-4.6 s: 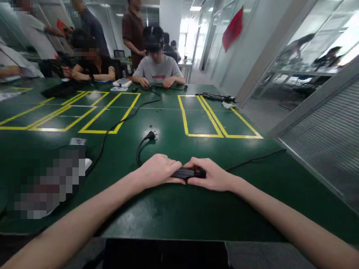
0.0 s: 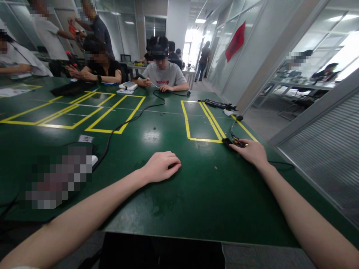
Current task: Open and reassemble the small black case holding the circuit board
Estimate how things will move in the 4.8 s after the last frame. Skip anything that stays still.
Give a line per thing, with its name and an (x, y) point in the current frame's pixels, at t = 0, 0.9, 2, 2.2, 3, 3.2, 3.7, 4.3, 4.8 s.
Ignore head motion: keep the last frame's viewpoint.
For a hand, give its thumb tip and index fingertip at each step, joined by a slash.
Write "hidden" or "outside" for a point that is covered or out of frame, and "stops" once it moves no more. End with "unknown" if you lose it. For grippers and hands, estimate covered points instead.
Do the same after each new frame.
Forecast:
circuit board with black power cord: (239, 143) (185, 180) (181, 174) (180, 172) (177, 168) (179, 168) (180, 165) (181, 177) (181, 175)
black plastic case lid: hidden (184, 172) (183, 162) (183, 160) (180, 156) stops
black plastic case base: (228, 143) (184, 181) (184, 181) (184, 181) (184, 181) (184, 181) (184, 181) (184, 181) (184, 178)
left hand: (179, 165)/(178, 168) (183, 197)/(176, 179) (181, 187)/(179, 167) (182, 181)/(177, 169) (166, 170)/(167, 167) (166, 169)/(167, 168) (169, 167)/(167, 165) (173, 181)/(172, 176) (174, 177)/(168, 177)
right hand: (228, 144)/(234, 143) (186, 188)/(183, 177) (185, 178)/(181, 172) (183, 176)/(179, 170) (184, 173)/(178, 167) (185, 172)/(177, 164) (194, 164)/(191, 166) (193, 177)/(190, 176) (191, 176)/(193, 179)

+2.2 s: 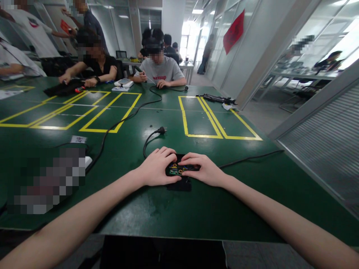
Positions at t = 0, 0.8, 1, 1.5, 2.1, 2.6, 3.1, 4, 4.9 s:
circuit board with black power cord: (177, 170) (174, 166) (176, 166) (177, 163) (178, 175) (178, 173) (177, 170) stops
black plastic case base: (179, 185) (179, 185) (179, 185) (179, 185) (179, 185) (180, 177) (178, 173) stops
left hand: (180, 179)/(175, 167) (163, 168)/(164, 166) (163, 167)/(164, 166) (166, 165)/(164, 163) (170, 180)/(169, 175) (171, 176)/(165, 175) (170, 173)/(160, 173) (169, 161)/(164, 158) (168, 168)/(166, 156)
right hand: (180, 173)/(176, 168) (182, 170)/(175, 164) (183, 170)/(175, 162) (192, 161)/(189, 164) (191, 174)/(188, 173) (189, 173)/(191, 177) (188, 170)/(187, 171) (185, 160)/(183, 153) (188, 158)/(181, 154)

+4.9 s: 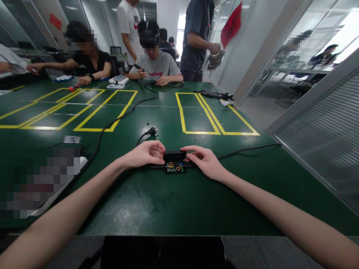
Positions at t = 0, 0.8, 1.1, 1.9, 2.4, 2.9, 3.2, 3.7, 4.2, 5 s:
circuit board with black power cord: (175, 167) (175, 167) (175, 167) (175, 168) (175, 169) (180, 169) (178, 169) (182, 166) (186, 166) (180, 161)
black plastic case lid: (175, 156) (175, 155) (175, 157) (174, 163) (175, 165) (180, 167) (177, 166) (182, 164) (187, 166) (180, 159)
black plastic case base: (176, 170) (176, 170) (176, 170) (176, 171) (176, 172) (180, 172) (179, 174) (182, 169) (187, 171) (180, 164)
left hand: (166, 166)/(164, 154) (166, 170)/(167, 155) (165, 170)/(168, 157) (165, 175)/(168, 164) (172, 172)/(172, 166) (180, 175)/(175, 168) (183, 169)/(173, 176) (181, 174)/(177, 166) (177, 166)/(183, 158) (180, 168)/(174, 161)
right hand: (185, 155)/(179, 151) (186, 155)/(181, 153) (186, 157)/(181, 155) (187, 170)/(181, 167) (179, 174)/(175, 161) (181, 177)/(182, 168) (188, 173)/(178, 167) (181, 171)/(183, 166) (188, 155)/(196, 171) (184, 164)/(181, 158)

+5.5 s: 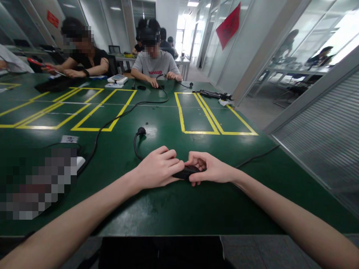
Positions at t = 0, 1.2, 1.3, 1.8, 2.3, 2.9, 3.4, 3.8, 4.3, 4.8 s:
circuit board with black power cord: (186, 173) (243, 129) (244, 130) (241, 132) (242, 132) (246, 130) (215, 149) (186, 166) (181, 168) (180, 167)
black plastic case lid: (186, 171) (243, 126) (244, 128) (247, 128) (250, 130) (227, 139) (203, 148) (181, 157) (178, 155) (177, 155)
black plastic case base: (186, 176) (242, 131) (242, 132) (240, 134) (240, 134) (238, 131) (213, 152) (184, 176) (176, 173) (176, 173)
left hand: (186, 177)/(179, 168) (179, 169)/(185, 162) (180, 170)/(185, 163) (182, 173)/(185, 166) (181, 174)/(184, 166) (181, 175)/(183, 169) (181, 174)/(182, 169) (180, 172)/(176, 166) (177, 180)/(173, 163) (174, 170)/(176, 162)
right hand: (188, 182)/(189, 169) (237, 131)/(244, 129) (237, 132)/(245, 130) (250, 127)/(249, 127) (243, 129)/(245, 130) (238, 130)/(245, 128) unknown

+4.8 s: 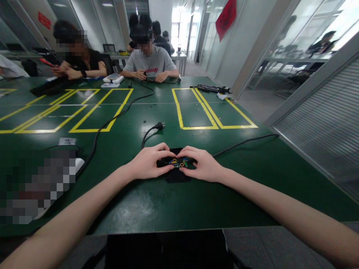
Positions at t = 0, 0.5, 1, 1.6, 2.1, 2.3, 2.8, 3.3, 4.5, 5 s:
circuit board with black power cord: (179, 164) (175, 160) (173, 158) (174, 164) stops
black plastic case lid: (176, 152) (171, 149) (171, 149) (171, 149) (171, 149) (171, 149) (171, 149) (171, 148) (173, 154) (173, 161)
black plastic case base: (178, 177) (178, 177) (178, 177) (178, 177) (174, 166) stops
left hand: (173, 167)/(176, 159) (166, 160)/(165, 161) (165, 158)/(161, 161) (166, 166)/(162, 169) (167, 164)/(164, 165) (165, 165)/(163, 165) (165, 164)/(161, 165) (162, 150)/(159, 148) (165, 156)/(162, 150) (167, 163)/(166, 156)
right hand: (181, 168)/(175, 161) (178, 164)/(173, 156) (186, 154)/(186, 158) (186, 162)/(183, 164) (187, 159)/(184, 160) (186, 162)/(182, 161) (183, 166)/(182, 163) (181, 150)/(181, 147) (182, 156)/(178, 153) (182, 164)/(179, 158)

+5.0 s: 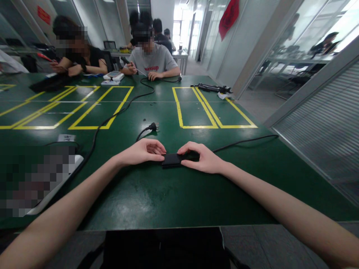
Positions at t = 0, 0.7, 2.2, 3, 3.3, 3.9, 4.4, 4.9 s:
circuit board with black power cord: (172, 163) (171, 163) (182, 165) (178, 161) (183, 166) (241, 109) (225, 125) (231, 124)
black plastic case lid: (172, 159) (172, 160) (183, 164) (180, 160) (183, 165) (241, 108) (225, 123) (234, 123)
black plastic case base: (172, 166) (172, 167) (182, 169) (179, 165) (183, 169) (238, 112) (224, 127) (227, 124)
left hand: (166, 161)/(165, 154) (174, 171)/(157, 166) (173, 161)/(176, 162) (178, 166)/(172, 161) (180, 169)/(177, 160) (168, 151)/(168, 150) stops
right hand: (181, 162)/(178, 156) (179, 168)/(175, 159) (182, 153)/(189, 165) (179, 170)/(179, 160) (183, 175)/(185, 164) (239, 110)/(246, 116) (223, 128)/(227, 126) (229, 125)/(234, 124)

